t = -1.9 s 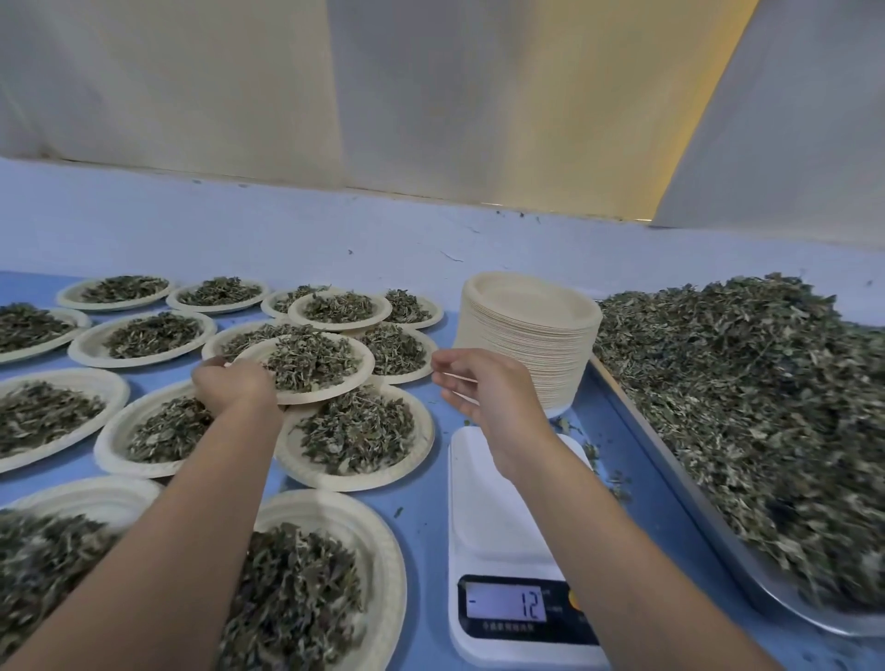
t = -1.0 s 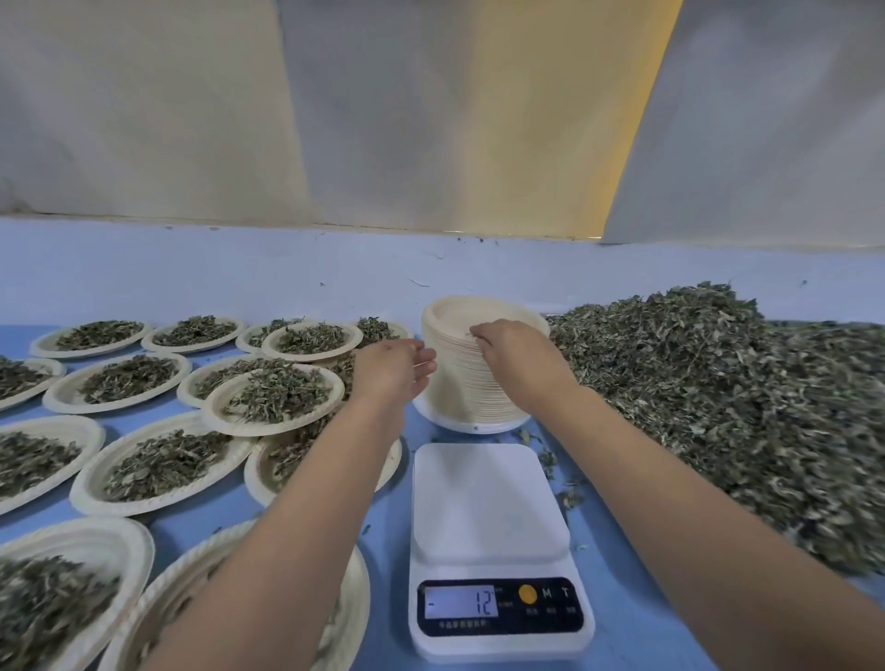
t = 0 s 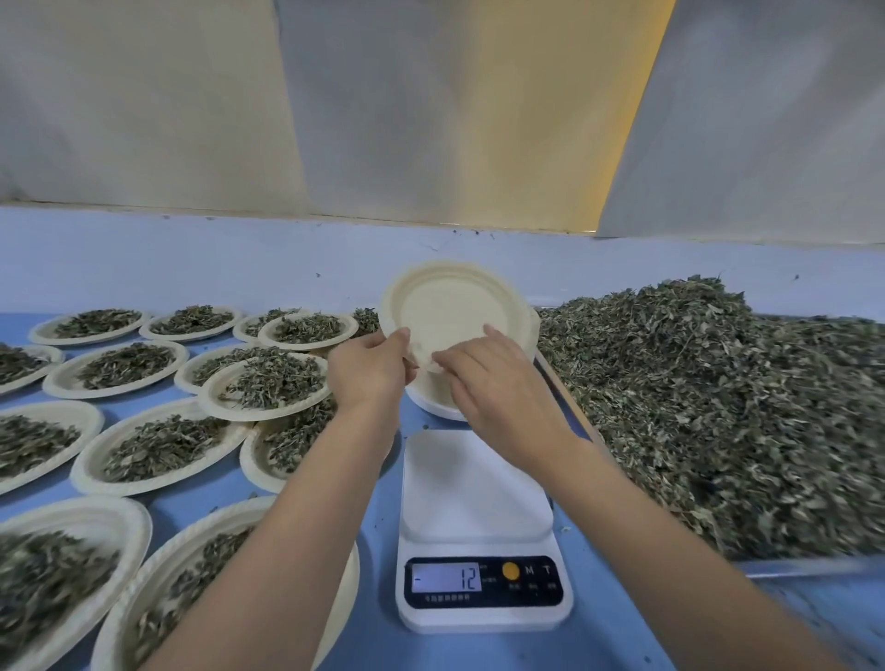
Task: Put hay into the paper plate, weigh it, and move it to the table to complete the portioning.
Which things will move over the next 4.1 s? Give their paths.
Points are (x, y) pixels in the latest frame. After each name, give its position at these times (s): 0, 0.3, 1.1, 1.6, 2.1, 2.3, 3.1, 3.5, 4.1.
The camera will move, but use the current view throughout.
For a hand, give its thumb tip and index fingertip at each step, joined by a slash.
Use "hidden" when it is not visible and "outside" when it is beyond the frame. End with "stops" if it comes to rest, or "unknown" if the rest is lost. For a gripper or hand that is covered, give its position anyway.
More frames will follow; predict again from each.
beige paper plate: (455, 317) (468, 373) (469, 465) (475, 474) stops
handful of dried green hay: hidden hidden hidden hidden hidden hidden (617, 362) (456, 413) (459, 418)
left hand: (403, 331)/(410, 348) (398, 383)/(406, 388) (369, 408)/(384, 439) (364, 418)/(370, 447) (493, 381)/(522, 383) (521, 378)/(553, 379) (458, 375)/(474, 365) (428, 355)/(442, 355) (405, 385)/(411, 362)
right hand: (455, 372)/(447, 358) (559, 349)/(546, 335) (560, 422)/(540, 447) (574, 416)/(567, 436) (606, 450)/(643, 416) (599, 437)/(613, 390) (626, 349)/(613, 343) (437, 390)/(429, 377) (459, 396)/(465, 388)

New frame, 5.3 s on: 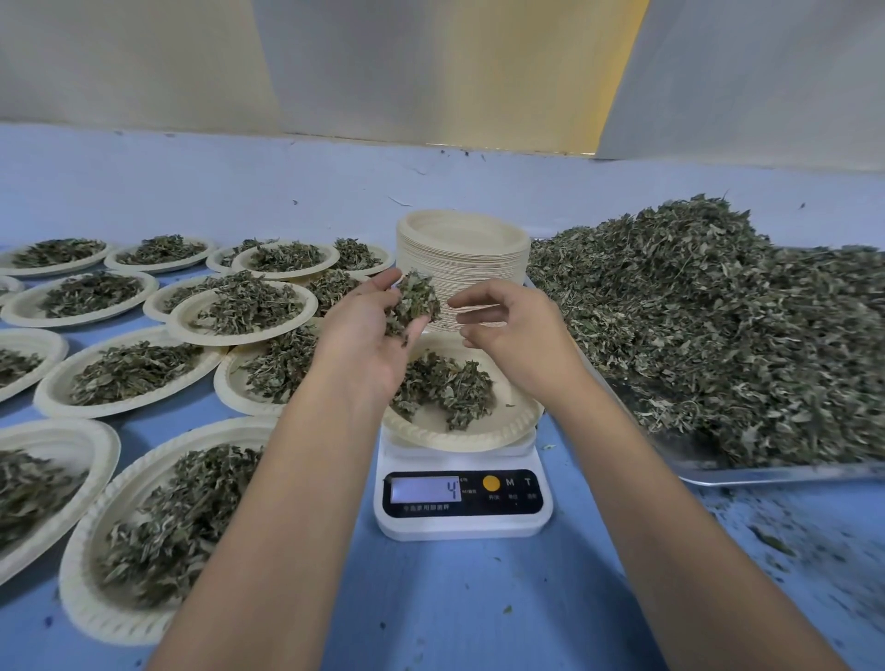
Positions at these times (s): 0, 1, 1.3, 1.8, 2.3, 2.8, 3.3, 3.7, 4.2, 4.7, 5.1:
beige paper plate: (456, 393) (456, 393) (456, 393) (456, 393) (456, 393) (456, 393) (456, 393) (455, 392) (406, 375) (212, 373) (166, 409)
handful of dried green hay: (431, 362) (456, 373) (454, 381) (454, 381) (454, 381) (454, 381) (454, 381) (447, 380) (399, 364) (214, 363) (170, 399)
left hand: (398, 295)/(404, 267) (457, 298)/(468, 279) (449, 280)/(467, 265) (442, 263)/(470, 258) (452, 279)/(477, 276) (415, 280)/(415, 245) (356, 338)/(369, 336) (369, 339)/(378, 328) (327, 371)/(329, 320) (139, 361)/(154, 318) (99, 352)/(108, 353)
right hand: (462, 324)/(448, 300) (461, 295)/(463, 298) (468, 300)/(452, 299) (486, 301)/(463, 294) (485, 304)/(464, 301) (543, 295)/(510, 295) (534, 326)/(512, 314) (532, 325)/(508, 312) (478, 330)/(470, 311) (314, 335)/(321, 346) (264, 364)/(284, 372)

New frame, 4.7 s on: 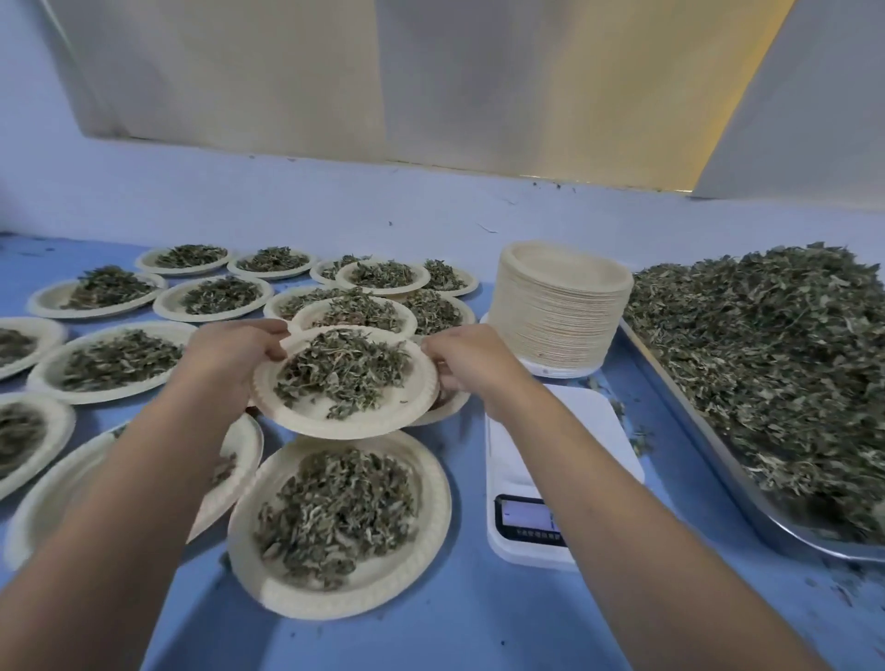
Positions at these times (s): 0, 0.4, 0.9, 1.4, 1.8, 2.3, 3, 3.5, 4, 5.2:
beige paper plate: (344, 380) (303, 408) (294, 411) (292, 415) (279, 416) stops
beige paper plate: (566, 268) (566, 268) (566, 268) (566, 268) (566, 268) (564, 265) (572, 257) (547, 262) (563, 399) (563, 421)
handful of dried green hay: (343, 371) (300, 399) (293, 402) (293, 405) (280, 406) stops
left hand: (278, 362)/(292, 325) (246, 350)/(253, 353) (235, 345)/(247, 348) (232, 339)/(235, 335) (392, 280)/(420, 284) (492, 284)/(515, 289) (517, 279)/(538, 288) (481, 279)/(490, 290) (461, 339)/(478, 384) (613, 320)/(650, 340)
right hand: (428, 354)/(428, 364) (380, 375)/(390, 384) (371, 377)/(381, 391) (377, 373)/(379, 392) (519, 259)/(508, 254) (553, 275)/(550, 282) (577, 266)/(554, 260) (539, 290)/(545, 258) (640, 362)/(631, 402) (702, 365)/(731, 343)

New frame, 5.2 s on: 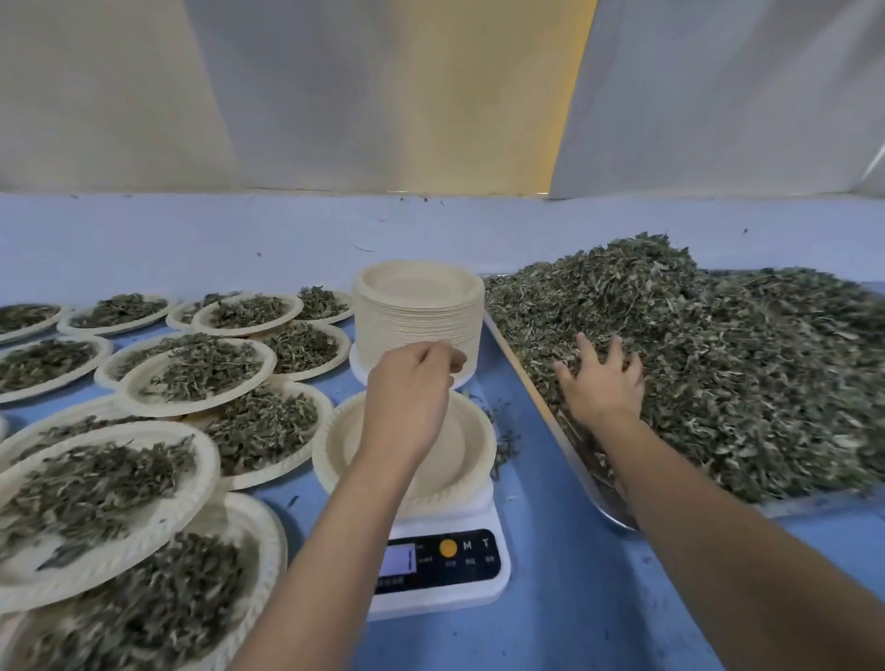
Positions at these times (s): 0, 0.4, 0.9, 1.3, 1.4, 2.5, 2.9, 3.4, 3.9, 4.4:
handful of dried green hay: hidden hidden (541, 362) (561, 309) (529, 292) (383, 417) (390, 421) (404, 441) stops
left hand: (441, 339)/(475, 354) (461, 329)/(493, 341) (456, 341)/(487, 352) (426, 349)/(453, 350) (412, 344)/(429, 343) (367, 365)/(358, 357) (335, 343)/(330, 340) (334, 337)/(332, 336) (330, 338)/(328, 337) (340, 339)/(330, 334)
right hand: (560, 359)/(585, 334) (527, 346)/(540, 324) (540, 367)/(538, 361) (567, 288)/(554, 286) (550, 264)/(533, 260) (377, 389)/(359, 354) (404, 383)/(384, 355) (396, 340)/(371, 341) (398, 348)/(369, 343) (368, 375)/(359, 345)

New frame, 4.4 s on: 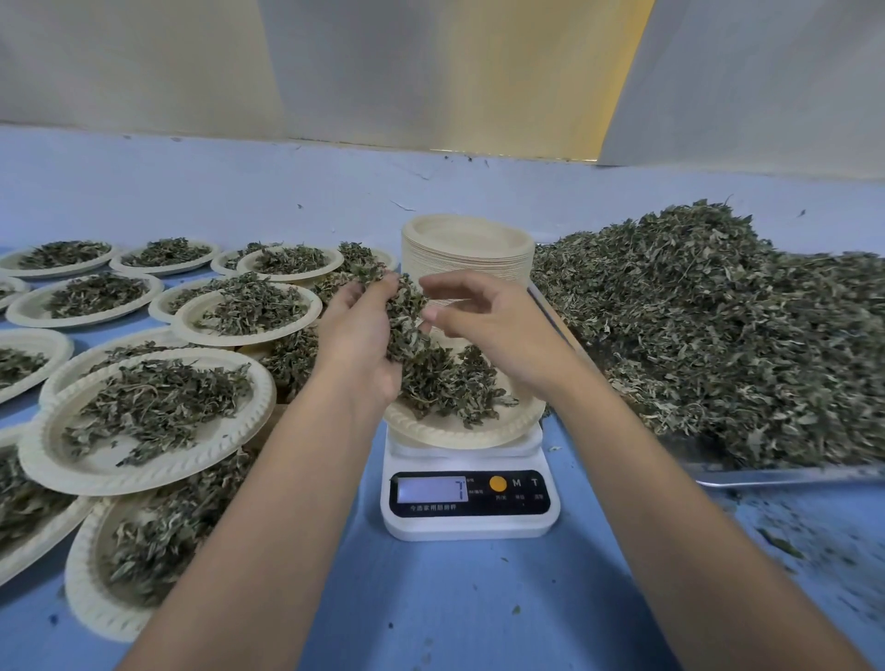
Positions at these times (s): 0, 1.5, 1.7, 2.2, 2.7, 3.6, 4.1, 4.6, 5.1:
beige paper plate: (459, 390) (459, 390) (459, 390) (459, 390) (459, 390) (459, 390) (456, 389) (453, 387) (318, 296)
handful of dried green hay: (449, 382) (449, 382) (449, 382) (449, 382) (449, 382) (449, 382) (448, 381) (444, 379) (311, 293)
small clump of dried green hay: (402, 317) (431, 313) (515, 300) (645, 352) (656, 365) hidden hidden hidden hidden
left hand: (397, 277)/(384, 275) (423, 272)/(420, 269) (508, 265)/(507, 262) (633, 312)/(599, 317) (651, 294)/(642, 309) (485, 271)/(503, 261) (373, 328)/(388, 305) (374, 346)/(379, 320) (224, 285)/(227, 250)
right hand: (425, 313)/(417, 283) (510, 275)/(488, 275) (558, 271)/(537, 268) (654, 330)/(645, 328) (672, 325)/(669, 326) (535, 302)/(514, 307) (528, 324)/(508, 304) (522, 326)/(505, 305) (399, 284)/(391, 286)

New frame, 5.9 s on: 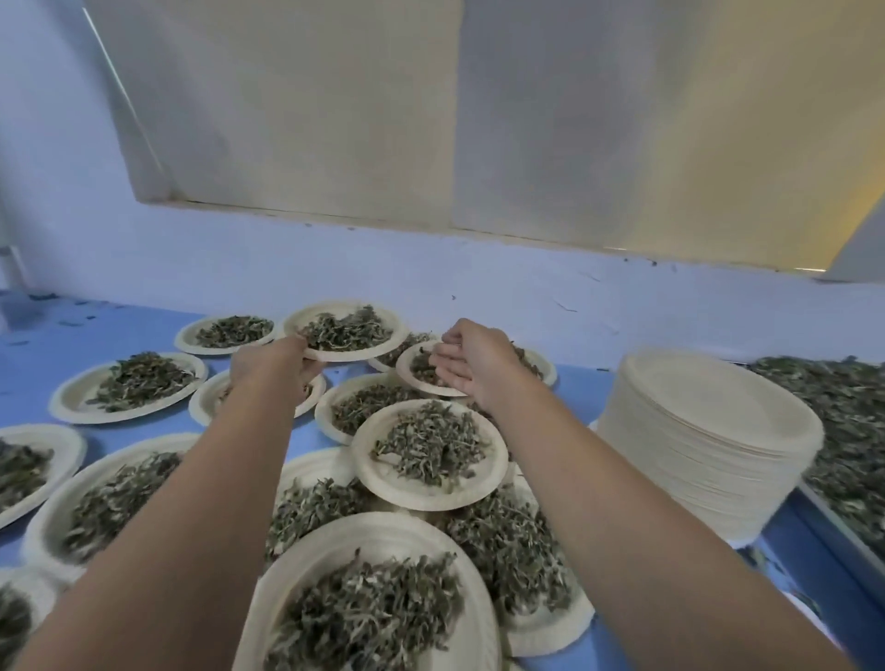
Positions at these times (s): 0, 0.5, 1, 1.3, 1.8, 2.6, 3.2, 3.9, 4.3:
beige paper plate: (344, 331) (343, 346) (343, 361) stops
beige paper plate: (720, 401) (720, 401) (720, 401) (720, 401) (723, 394) (751, 385) (805, 587) (751, 658) outside
handful of dried green hay: (344, 331) (346, 347) (347, 362) stops
right hand: (447, 337)/(439, 341) (467, 355)/(453, 354) (504, 359)/(482, 351) (638, 365)/(616, 371) (721, 425)/(692, 410) (751, 438)/(730, 409) outside outside/(877, 646) outside

